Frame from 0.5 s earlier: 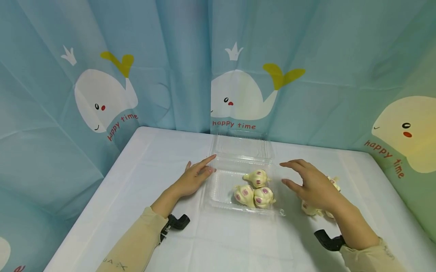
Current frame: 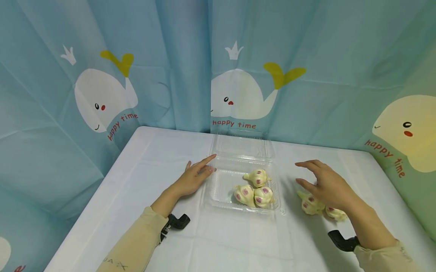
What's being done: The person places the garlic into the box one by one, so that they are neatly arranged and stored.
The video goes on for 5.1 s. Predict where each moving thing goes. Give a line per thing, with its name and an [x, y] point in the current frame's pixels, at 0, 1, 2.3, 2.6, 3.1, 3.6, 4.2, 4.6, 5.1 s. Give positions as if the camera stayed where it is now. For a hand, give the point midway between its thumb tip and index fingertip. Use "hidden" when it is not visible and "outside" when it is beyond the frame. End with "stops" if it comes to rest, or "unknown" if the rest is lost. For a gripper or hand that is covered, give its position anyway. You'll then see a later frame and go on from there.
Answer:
white garlic bulb with purple spots: [330, 184] [330, 184] [325, 183] [326, 182] [322, 175] [317, 171] [312, 169] [305, 167] [295, 167]
right hand: [304, 173] [326, 175] [330, 177] [330, 174] [325, 169] [319, 166] [312, 164] [306, 162] [297, 161]

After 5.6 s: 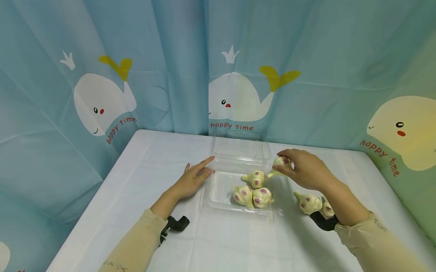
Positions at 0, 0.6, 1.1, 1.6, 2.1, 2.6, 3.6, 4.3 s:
white garlic bulb with purple spots: [281, 165] [270, 164] [259, 166] [250, 168] [244, 171] [240, 175] stops
right hand: [284, 162] [272, 162] [261, 166] [254, 167] [248, 171] [245, 173] stops

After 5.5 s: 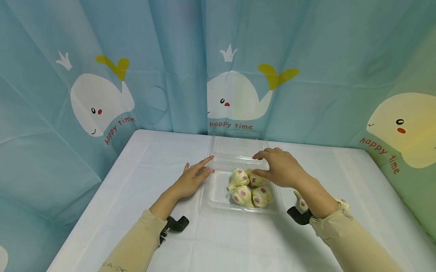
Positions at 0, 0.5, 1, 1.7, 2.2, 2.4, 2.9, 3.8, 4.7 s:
white garlic bulb with purple spots: [302, 202] [302, 202] [302, 202] [302, 202] [302, 202] [302, 202] [302, 202] [307, 200] [304, 191]
right hand: [262, 166] [274, 166] [287, 169] [303, 176] [308, 185] [309, 188] [311, 193] [308, 198] [303, 186]

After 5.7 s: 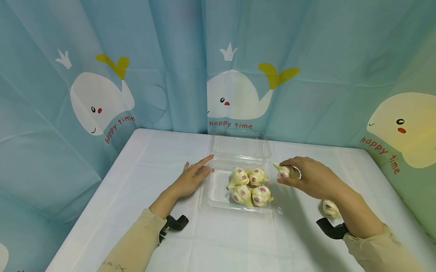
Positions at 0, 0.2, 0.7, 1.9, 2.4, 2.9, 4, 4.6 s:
white garlic bulb with purple spots: [287, 174] [281, 172] [267, 168] [236, 169] [228, 172] [224, 176] stops
right hand: [287, 173] [282, 171] [269, 169] [238, 170] [231, 171] [225, 175] stops

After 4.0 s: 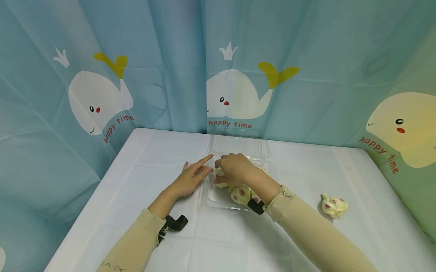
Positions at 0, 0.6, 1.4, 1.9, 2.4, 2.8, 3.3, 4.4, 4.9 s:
right hand: [224, 176] [225, 174] [235, 167] [245, 163] [257, 161] [267, 161] [282, 161] [316, 178] [323, 189]

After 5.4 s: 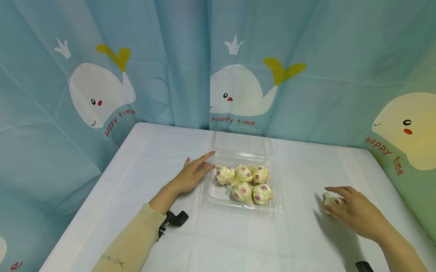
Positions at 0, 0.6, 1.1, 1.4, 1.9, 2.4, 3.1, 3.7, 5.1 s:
white garlic bulb with purple spots: [334, 205] [337, 204] [336, 206] [335, 204] [327, 197] [316, 191] [307, 188] [287, 185] [247, 185]
right hand: [332, 198] [336, 202] [335, 202] [333, 201] [326, 195] [316, 190] [303, 184] [284, 180] [246, 182]

